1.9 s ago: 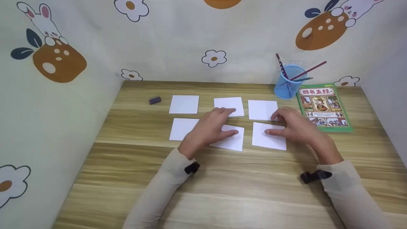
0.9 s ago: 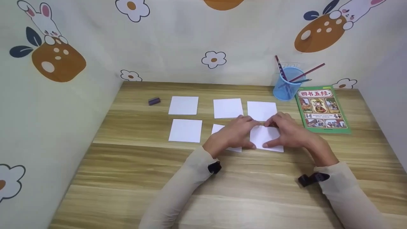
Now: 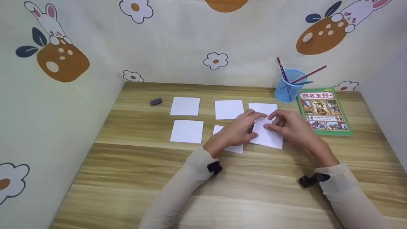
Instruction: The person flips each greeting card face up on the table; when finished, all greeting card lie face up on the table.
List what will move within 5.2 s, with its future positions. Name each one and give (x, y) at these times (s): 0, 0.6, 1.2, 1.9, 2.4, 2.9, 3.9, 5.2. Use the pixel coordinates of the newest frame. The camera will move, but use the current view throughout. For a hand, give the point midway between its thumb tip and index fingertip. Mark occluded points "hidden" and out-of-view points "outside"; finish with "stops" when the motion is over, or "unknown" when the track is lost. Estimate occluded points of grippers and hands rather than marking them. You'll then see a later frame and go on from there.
plum blossom greeting card: (267, 133) (263, 117) (267, 135) (271, 134) stops
greeting card with red calligraphy 老师您辛苦了: (230, 141) (230, 141) (230, 141) (230, 141) (228, 139) (227, 136) (230, 130) (231, 132)
left hand: (260, 128) (259, 116) (254, 132) (233, 137) (222, 139) (219, 131) (221, 120) (217, 129)
right hand: (264, 125) (273, 120) (263, 131) (258, 131) (232, 138) (230, 139) (229, 124) (231, 132)

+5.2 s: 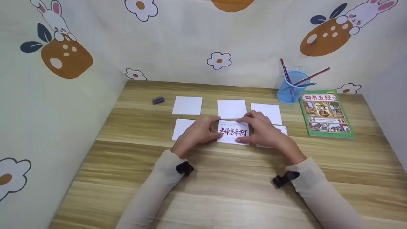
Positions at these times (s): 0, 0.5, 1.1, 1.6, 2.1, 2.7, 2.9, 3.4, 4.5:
left hand: (219, 129) (213, 122) (178, 121) (182, 121) (181, 120) (181, 118) (181, 118) (178, 107) (189, 129)
right hand: (233, 133) (224, 132) (194, 143) (195, 142) (193, 145) (192, 144) (193, 145) (193, 143) (195, 139)

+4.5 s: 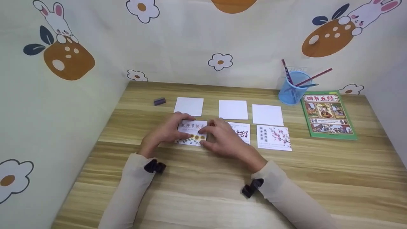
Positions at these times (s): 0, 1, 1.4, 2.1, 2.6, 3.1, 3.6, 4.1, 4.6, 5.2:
pink carnation greeting card: (268, 115) (268, 115) (268, 115) (267, 113) (268, 114) (271, 112) (277, 106) (276, 104) (273, 109) (270, 112)
left hand: (190, 130) (225, 124) (251, 120) (260, 120) (265, 116) (261, 109) (272, 107) (274, 113) (264, 111) (263, 111)
right hand: (196, 140) (243, 121) (276, 119) (274, 121) (278, 118) (277, 118) (279, 104) (289, 105) (283, 116) (280, 119)

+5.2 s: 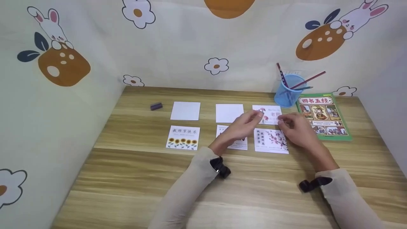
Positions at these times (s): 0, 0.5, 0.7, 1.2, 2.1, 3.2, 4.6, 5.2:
left hand: (260, 114) (229, 114) (216, 112) (216, 115) (221, 103) (223, 116) (208, 121) (180, 113)
right hand: (276, 122) (258, 121) (249, 119) (238, 121) (235, 121) (240, 115) (230, 123) (200, 128)

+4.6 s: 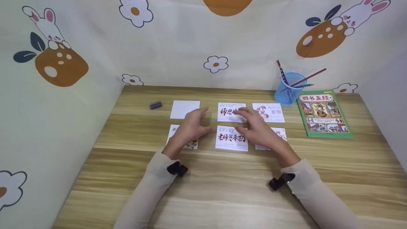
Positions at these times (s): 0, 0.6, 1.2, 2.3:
white greeting card: (184, 109) (184, 109) (185, 110) (193, 102)
left hand: (208, 119) (179, 112) (176, 115) (179, 97)
right hand: (231, 122) (200, 127) (187, 126) (194, 112)

